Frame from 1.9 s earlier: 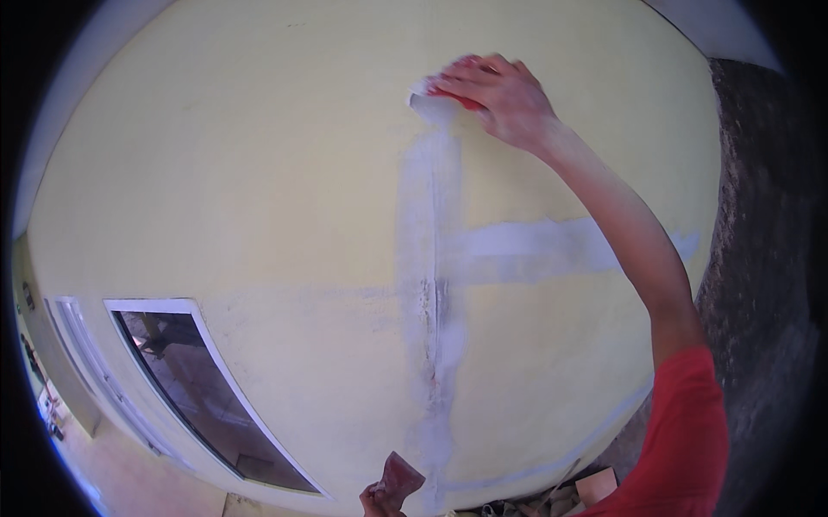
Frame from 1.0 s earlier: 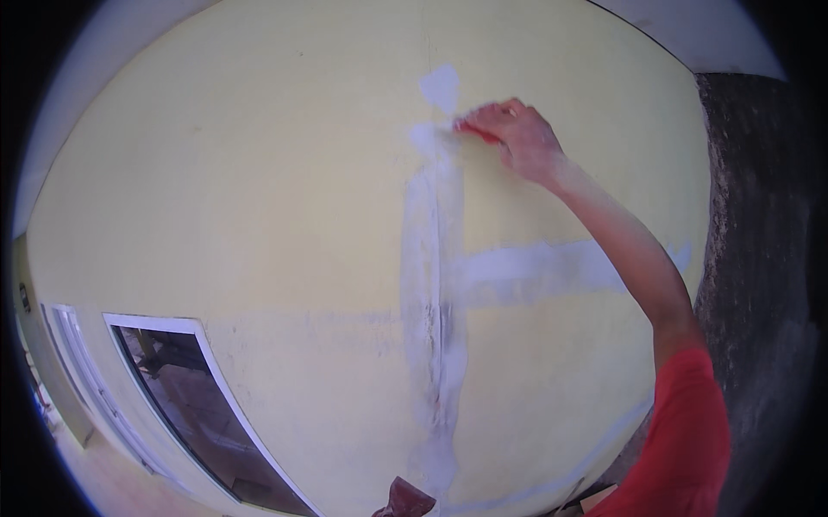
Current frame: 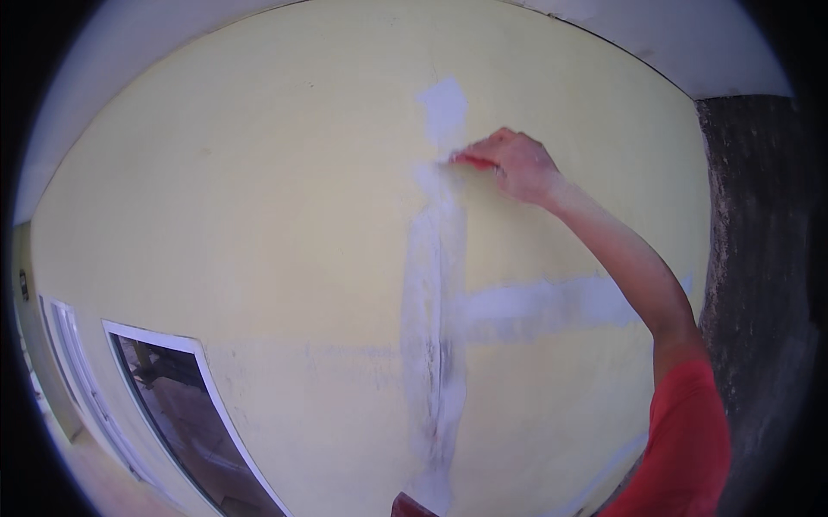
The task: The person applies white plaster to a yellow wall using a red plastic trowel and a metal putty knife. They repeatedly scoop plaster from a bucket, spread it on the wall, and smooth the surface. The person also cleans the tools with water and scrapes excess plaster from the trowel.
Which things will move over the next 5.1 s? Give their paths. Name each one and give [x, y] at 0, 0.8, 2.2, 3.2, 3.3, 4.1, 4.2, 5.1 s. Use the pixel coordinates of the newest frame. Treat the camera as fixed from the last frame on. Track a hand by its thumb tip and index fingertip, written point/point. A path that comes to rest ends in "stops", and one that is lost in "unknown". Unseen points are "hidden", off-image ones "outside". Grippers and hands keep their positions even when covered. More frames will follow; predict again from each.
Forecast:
bright red plastic trowel: [468, 160] [444, 78] [438, 60] [439, 38] [436, 40] [435, 98] [455, 138] [437, 239]
dark red plaster-smeared putty scraper: [410, 508] [421, 493] [431, 487] [423, 474] [418, 469] [373, 74] [375, 68] [339, 142]
left hand: outside [398, 514]/[400, 510] [403, 509]/[407, 502] [398, 490]/[401, 486] [397, 488]/[400, 484] [357, 82]/[360, 66] [361, 74]/[362, 60] [323, 146]/[323, 132]
right hand: [493, 159]/[462, 146] [479, 87]/[440, 74] [474, 69]/[437, 53] [469, 51]/[432, 39] [465, 43]/[430, 32] [469, 101]/[434, 97] [489, 129]/[449, 125] [453, 261]/[435, 236]

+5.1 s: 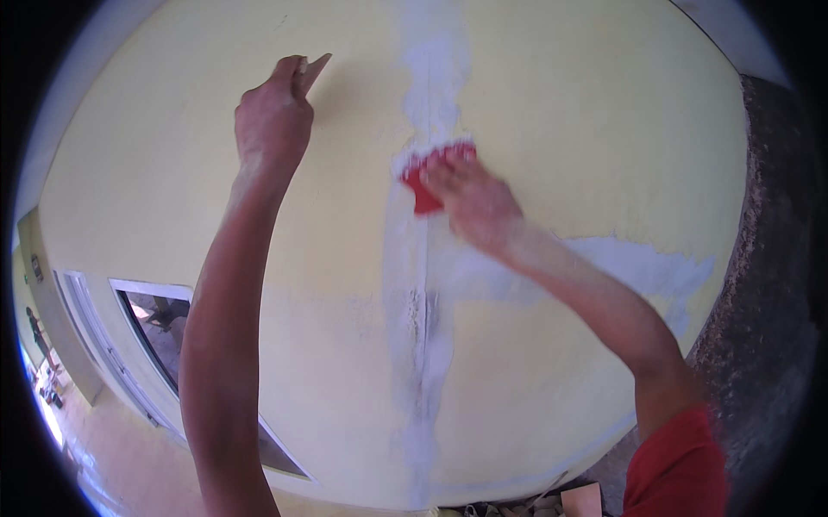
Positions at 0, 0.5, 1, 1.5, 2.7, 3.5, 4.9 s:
bright red plastic trowel: [433, 176] [470, 431] [444, 493] [466, 450] [452, 327] [444, 202] [417, 291]
dark red plaster-smeared putty scraper: [313, 72] [320, 455] [415, 478] [407, 422] [403, 393] [400, 415] [399, 437]
left hand: [293, 79]/[295, 64] [291, 461]/[287, 453] [392, 476]/[401, 470] [382, 436]/[377, 423] [378, 406]/[380, 392] [379, 428]/[379, 417] [377, 451]/[376, 440]
right hand: [450, 202]/[431, 173] [484, 446]/[474, 434] [466, 514]/[446, 495] [480, 460]/[472, 449] [472, 346]/[464, 330] [475, 222]/[444, 197] [430, 308]/[409, 285]

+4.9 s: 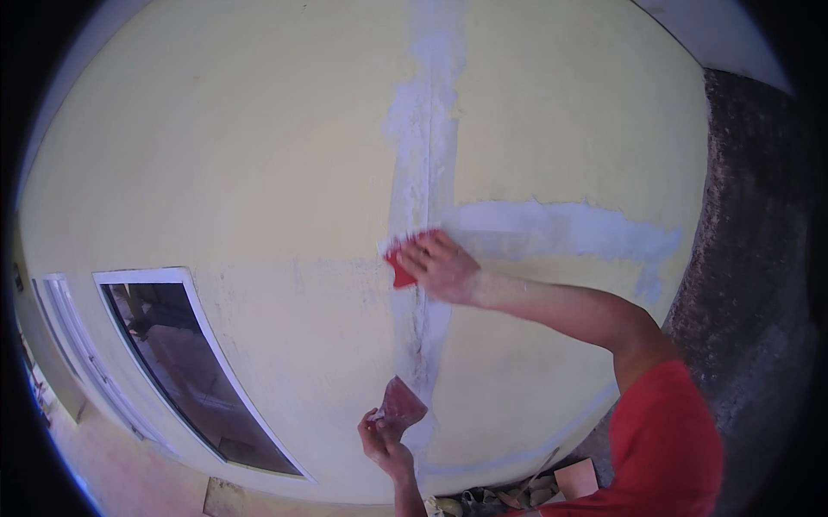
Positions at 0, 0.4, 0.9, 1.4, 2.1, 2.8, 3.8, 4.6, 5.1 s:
bright red plastic trowel: [410, 257] [468, 130] [500, 2] [445, 370] [537, 502] outside hidden hidden outside
dark red plaster-smeared putty scraper: [400, 407] [402, 417] [404, 430] [377, 460] [392, 478] outside hidden hidden hidden
left hand: [380, 423]/[376, 414] [384, 429]/[381, 423] [387, 438]/[384, 433] [360, 469]/[354, 466] [372, 482]/[371, 477] outside unknown
right hand: [423, 273]/[403, 252] [478, 158]/[466, 124] [514, 16]/outside [456, 385]/[439, 368] outside outside outside outside outside

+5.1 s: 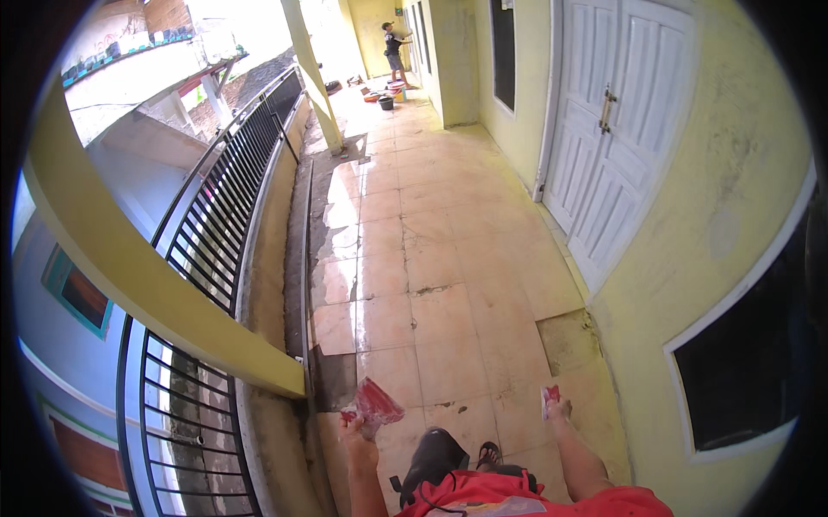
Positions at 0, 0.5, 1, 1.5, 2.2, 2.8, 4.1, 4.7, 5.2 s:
bright red plastic trowel: [550, 398] [515, 336] [461, 205] [425, 131] [418, 142] [400, 99] [394, 75] [397, 88] [399, 90]
dark red plaster-smeared putty scraper: [374, 405] [345, 266] [365, 170] [344, 146] [354, 101] [347, 91] [367, 72] [380, 80] [379, 81]
left hand: [362, 419]/[353, 404] [336, 273]/[330, 268] [358, 171]/[355, 169] [340, 148]/[336, 148] [349, 102]/[348, 101] [344, 91]/[343, 92] [365, 72]/[365, 72] [378, 79]/[376, 80] [377, 80]/[376, 82]
right hand: [550, 400]/[551, 402] [515, 339]/[518, 346] [478, 254]/[479, 262] [425, 132]/[427, 134] [417, 139]/[419, 144] [400, 99]/[400, 100] [395, 74]/[396, 75] [397, 87]/[398, 88] [399, 89]/[400, 90]

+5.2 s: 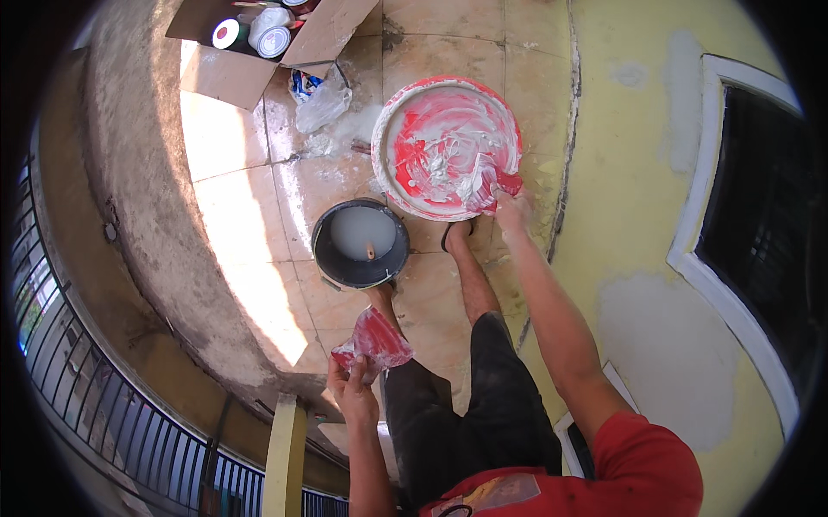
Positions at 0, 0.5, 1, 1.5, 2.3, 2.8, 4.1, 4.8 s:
bright red plastic trowel: [492, 185] [442, 148] [430, 117] [391, 140] [502, 150] [473, 101] [503, 191] [503, 191]
dark red plaster-smeared putty scraper: [375, 341] [377, 342] [371, 346] [370, 348] [382, 248] [385, 227] [392, 163] [392, 163]
left hand: [361, 357]/[351, 348] [364, 357]/[355, 349] [359, 363]/[352, 354] [359, 362]/[353, 353] [369, 253]/[365, 243] [368, 240]/[363, 227] [292, 153]/[283, 148] [299, 131]/[289, 132]
right hand: [492, 188]/[499, 185] [447, 148]/[455, 129] [439, 122]/[443, 102] [410, 135]/[403, 127] [503, 154]/[508, 138] [475, 118]/[475, 103] [467, 305]/[467, 306] [293, 304]/[301, 301]

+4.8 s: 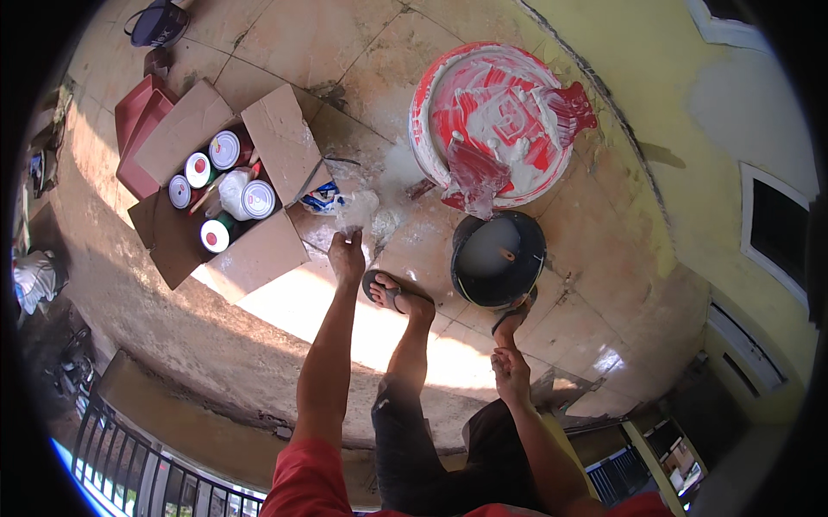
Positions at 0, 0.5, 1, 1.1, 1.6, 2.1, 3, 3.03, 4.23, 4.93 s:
clear plastic bag of white powder: [358, 211] [501, 331] [598, 209] [576, 187] [554, 157] [536, 136] [569, 148] [567, 150] [573, 132] [590, 131]
left hand: [358, 231]/[352, 240] [510, 387]/[509, 369] [601, 260]/[564, 212] [583, 233]/[546, 194] [526, 208]/[522, 205] [530, 179]/[510, 174] [488, 146]/[478, 160] [489, 145]/[477, 157] [568, 135]/[569, 135] [541, 111]/[512, 141]
right hand: [494, 357]/[498, 348] [530, 287]/[495, 266] [603, 244]/[573, 228] [593, 228]/[570, 217] [579, 190]/[565, 183] [572, 159]/[559, 151] [607, 162]/[609, 152] [609, 158]/[611, 147] [554, 179]/[556, 157] [612, 174]/[616, 159]

